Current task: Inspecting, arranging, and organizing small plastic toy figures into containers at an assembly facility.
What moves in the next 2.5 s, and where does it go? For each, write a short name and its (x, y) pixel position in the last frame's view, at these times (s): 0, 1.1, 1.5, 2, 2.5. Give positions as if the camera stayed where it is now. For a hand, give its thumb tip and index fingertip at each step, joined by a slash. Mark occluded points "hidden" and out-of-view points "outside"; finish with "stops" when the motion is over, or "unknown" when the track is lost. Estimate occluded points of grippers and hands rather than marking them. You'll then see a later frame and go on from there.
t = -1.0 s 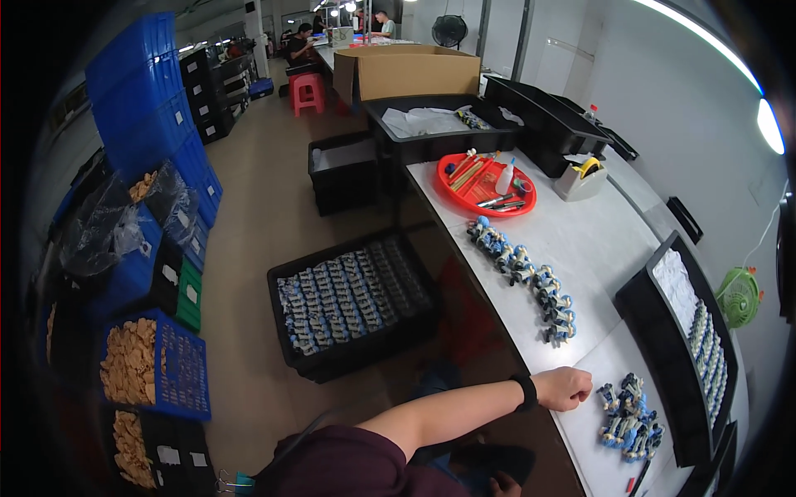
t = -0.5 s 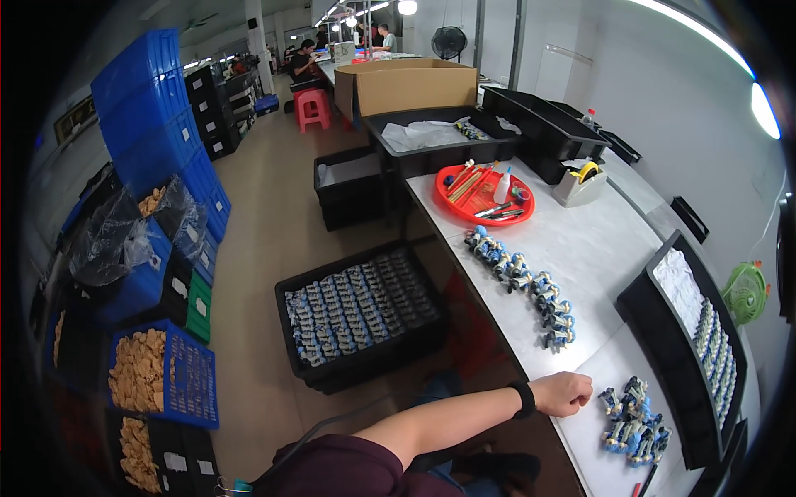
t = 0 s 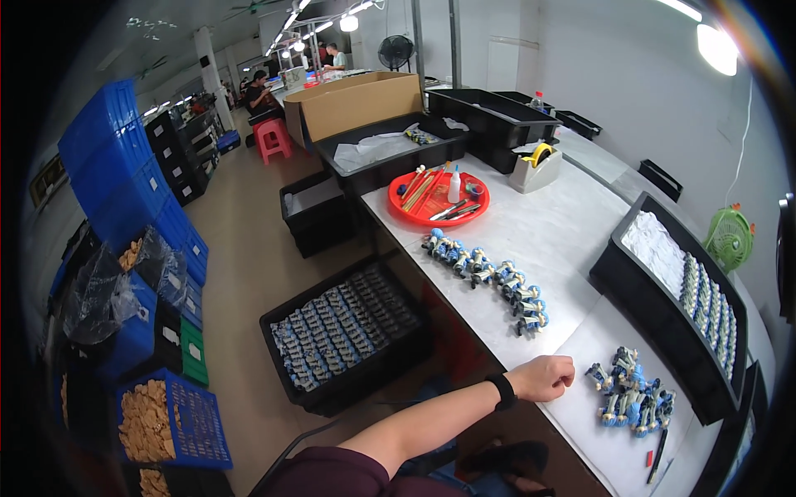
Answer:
left hand: (560, 382)/(562, 382) (463, 197)/(472, 198) (381, 189)/(387, 191) (383, 189)/(386, 194) (383, 168)/(384, 170)
right hand: (510, 466)/(514, 455) (522, 473)/(528, 453) (582, 475)/(592, 458) unknown

